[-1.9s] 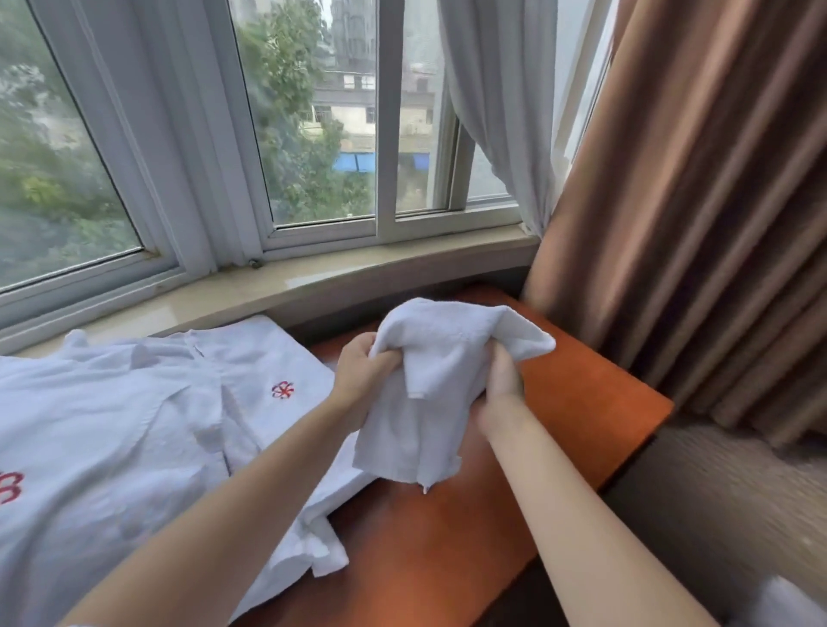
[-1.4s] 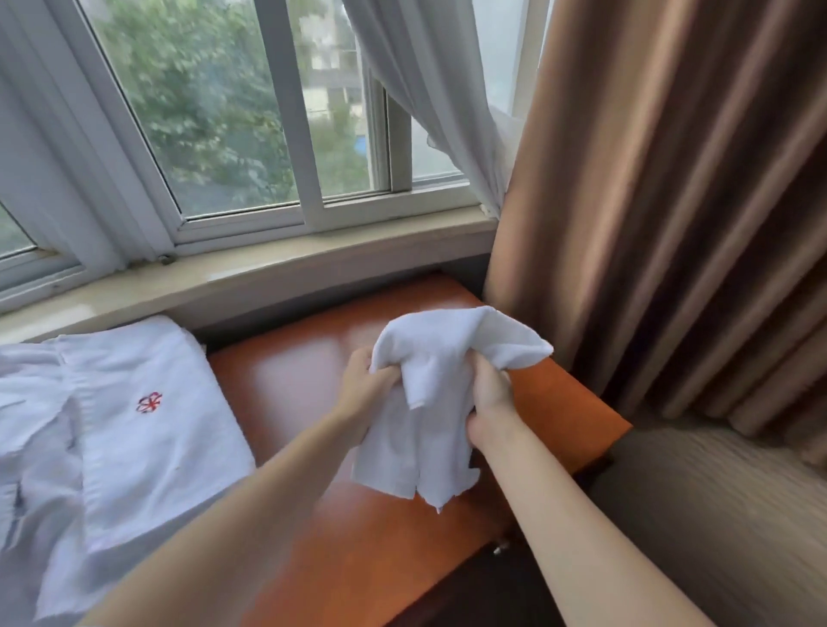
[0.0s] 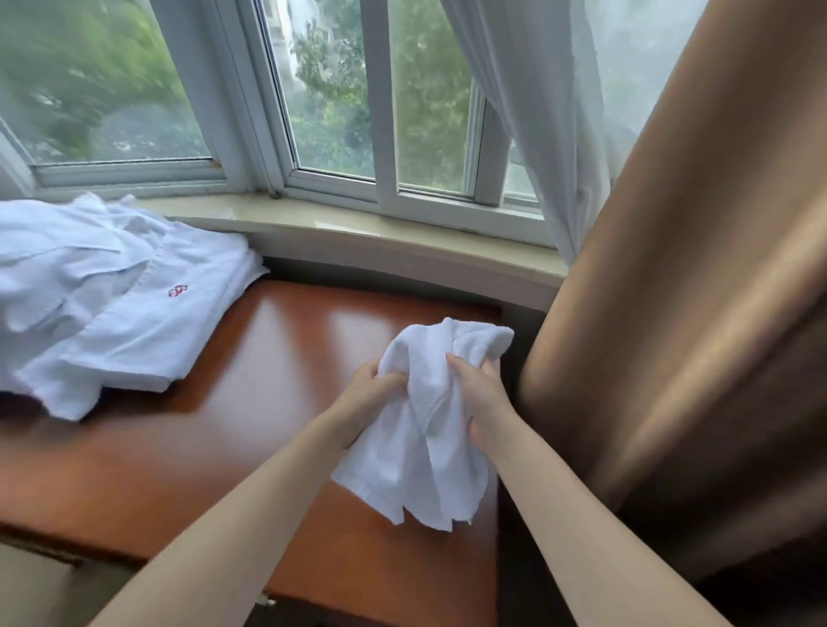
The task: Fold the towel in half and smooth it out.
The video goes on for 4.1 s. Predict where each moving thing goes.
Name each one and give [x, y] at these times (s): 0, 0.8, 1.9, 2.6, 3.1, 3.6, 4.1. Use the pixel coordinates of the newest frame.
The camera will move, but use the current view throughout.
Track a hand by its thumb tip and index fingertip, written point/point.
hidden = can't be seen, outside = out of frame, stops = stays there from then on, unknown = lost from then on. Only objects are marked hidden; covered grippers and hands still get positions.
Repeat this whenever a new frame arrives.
white towel with blue flower emblem: [424, 420] [413, 467] [366, 393] [419, 455] [441, 476] [434, 492] [392, 433]
left hand: [414, 385]/[418, 380] [319, 427]/[325, 439] [356, 455]/[359, 456] [410, 529]/[420, 504] [373, 597]/[342, 614] [362, 447]/[355, 434] [301, 364]/[300, 366]
right hand: [444, 356]/[447, 351] [414, 394]/[415, 385] [441, 386]/[439, 381] [452, 495]/[442, 512] [518, 456]/[507, 449] [441, 414]/[448, 391] [398, 333]/[397, 328]

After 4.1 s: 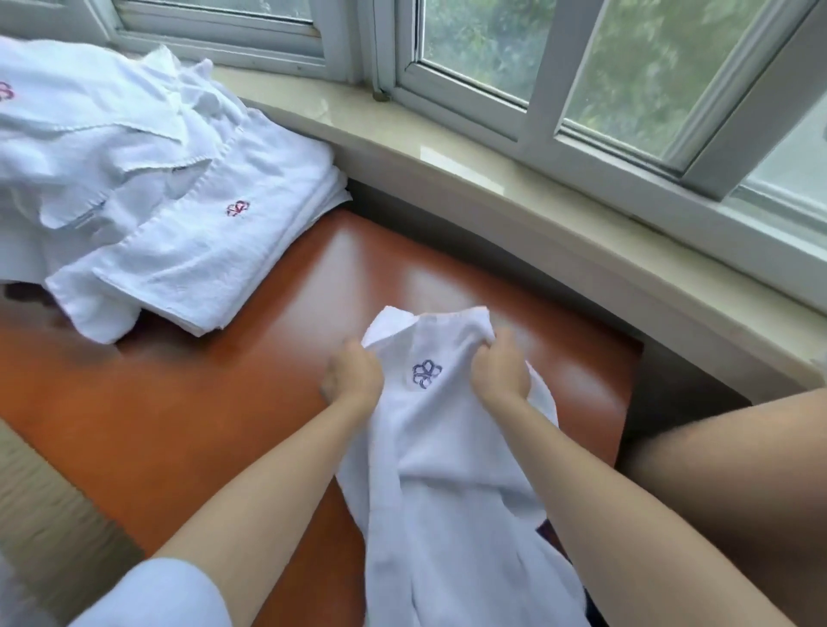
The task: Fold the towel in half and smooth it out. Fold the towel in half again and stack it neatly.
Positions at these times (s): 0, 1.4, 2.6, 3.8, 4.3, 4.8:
white towel with blue flower emblem: [446, 485] [443, 507] [472, 580] outside outside [461, 550]
left hand: [357, 354]/[355, 352] [411, 532]/[399, 487] outside outside outside [270, 485]/[276, 467]
right hand: [491, 349]/[491, 338] [480, 520]/[472, 497] outside outside outside [656, 438]/[656, 409]

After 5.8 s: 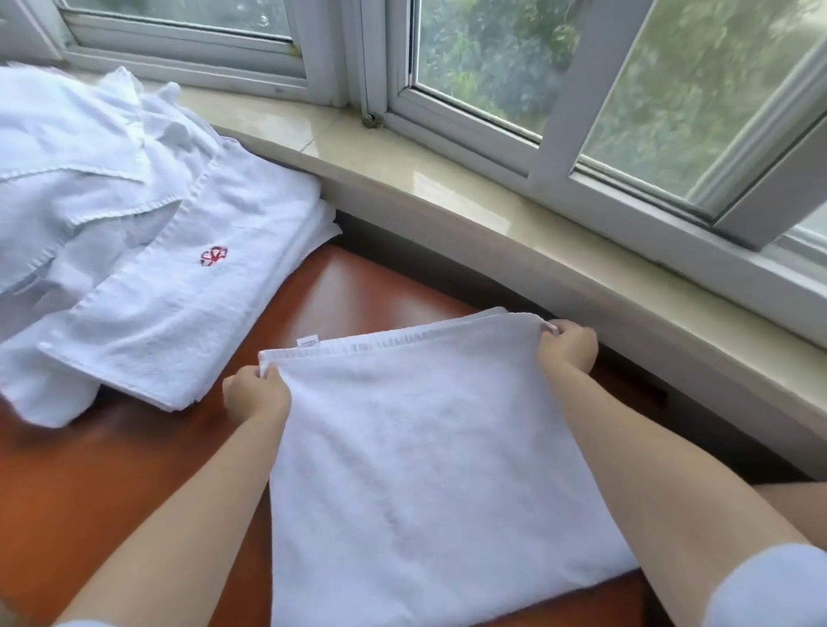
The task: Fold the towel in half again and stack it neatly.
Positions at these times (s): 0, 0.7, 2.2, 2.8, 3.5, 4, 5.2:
white towel with blue flower emblem: [433, 472] [434, 476] [435, 462] [492, 534] [451, 543] [412, 489] [414, 512]
left hand: [263, 362]/[265, 378] [313, 353]/[310, 360] [234, 316]/[242, 329] [82, 413]/[88, 396] [158, 434]/[139, 410] [211, 376]/[196, 394] [266, 572]/[248, 569]
right hand: [555, 331]/[542, 329] [468, 351]/[468, 354] [614, 305]/[607, 334] [820, 324]/[775, 312] [727, 375]/[708, 371] [574, 360]/[581, 347] [572, 526]/[586, 519]

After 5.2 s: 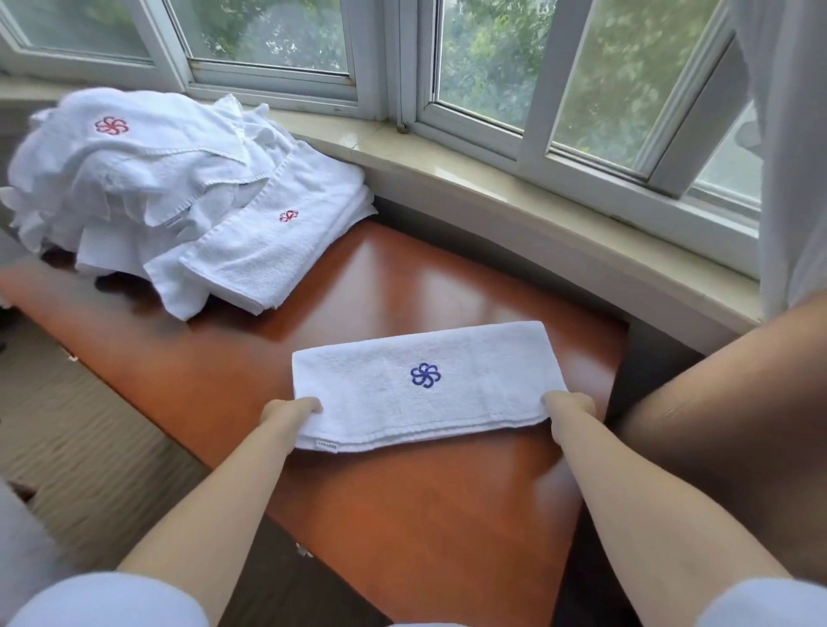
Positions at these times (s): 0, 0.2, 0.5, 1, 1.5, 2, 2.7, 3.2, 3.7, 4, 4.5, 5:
white towel with blue flower emblem: [426, 385] [427, 405] [421, 479] [313, 505] [156, 359] [166, 210] [113, 150] [151, 133] [150, 149] [168, 102] [250, 190] [256, 198]
left hand: [321, 411]/[307, 414] [318, 421]/[306, 423] [308, 477]/[301, 461] [172, 452]/[149, 382] [96, 272]/[128, 238] [156, 115]/[153, 102] [161, 89]/[157, 72] [193, 79]/[191, 64] [191, 93]/[199, 103] [217, 44]/[244, 50] [253, 157]/[277, 168] [254, 197]/[278, 203]
right hand: [546, 404]/[560, 408] [535, 403]/[560, 411] [500, 379]/[501, 365] [380, 337]/[381, 315] [276, 243]/[282, 238] [276, 123]/[280, 137] [213, 110]/[224, 112] [236, 104]/[253, 112] [182, 132]/[195, 136] [182, 77]/[171, 60] [235, 251]/[242, 263] [219, 254]/[244, 261]

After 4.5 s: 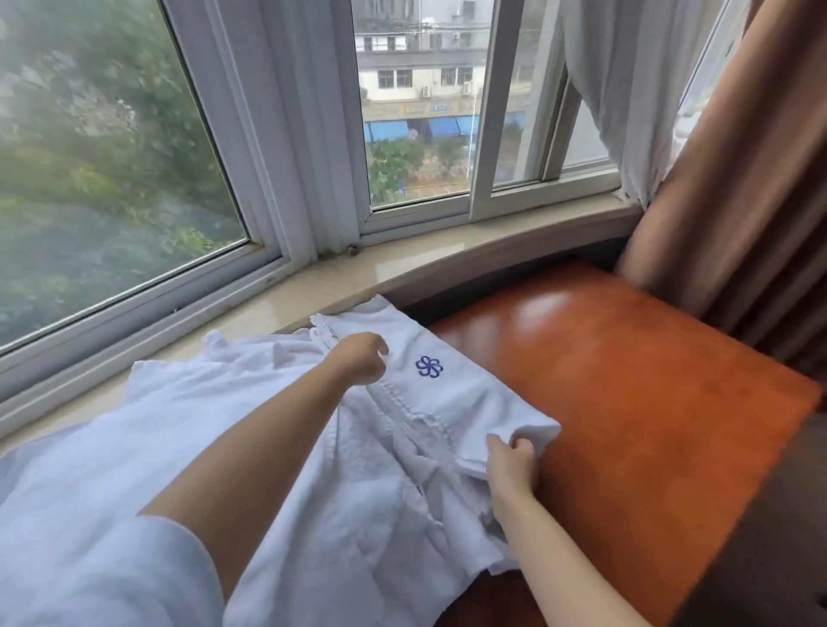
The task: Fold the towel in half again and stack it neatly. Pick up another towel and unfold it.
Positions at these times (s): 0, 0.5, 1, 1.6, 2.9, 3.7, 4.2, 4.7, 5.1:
white towel with blue flower emblem: [433, 378] [431, 382] [432, 384] [460, 375] stops
white towel with red flower emblem: [149, 452] [149, 452] [149, 452] [149, 452] [251, 397] [263, 337] [304, 360] [426, 350] [495, 384]
left hand: [368, 359]/[384, 350] [395, 397]/[397, 385] [387, 405]/[382, 394] [311, 387]/[340, 378] outside outside outside [425, 354]/[428, 357] [526, 338]/[528, 352]
right hand: [490, 436]/[495, 440] [475, 462]/[502, 433] [435, 439]/[453, 452] [429, 436]/[415, 435] outside outside [119, 495]/[205, 445] [523, 339]/[533, 320] [607, 348]/[616, 342]

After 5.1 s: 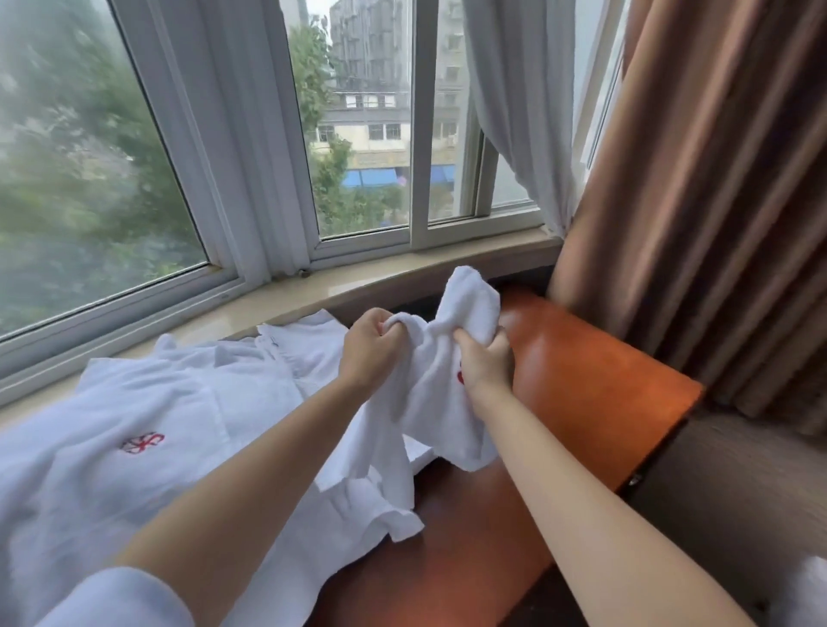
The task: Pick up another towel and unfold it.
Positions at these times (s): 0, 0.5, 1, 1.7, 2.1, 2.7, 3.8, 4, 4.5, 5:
white towel with red flower emblem: [424, 388] [519, 385] [575, 362] [579, 361] [617, 367] [516, 366] [537, 341] [540, 346] [527, 352] [553, 357]
left hand: [395, 323]/[396, 334] [513, 335]/[513, 342] [569, 320]/[577, 319] [571, 319]/[580, 315] [618, 335]/[630, 325] [537, 388]/[532, 392] [595, 358]/[598, 349] [597, 369]/[604, 373] [611, 409]/[596, 406] [640, 422]/[628, 415]
right hand: [454, 330]/[465, 326] [560, 328]/[566, 320] [606, 299]/[601, 293] [596, 294]/[594, 299] [612, 300]/[624, 301] [537, 300]/[524, 294] [599, 334]/[598, 335] [583, 313]/[574, 316] [596, 338]/[587, 344] [598, 302]/[580, 296]

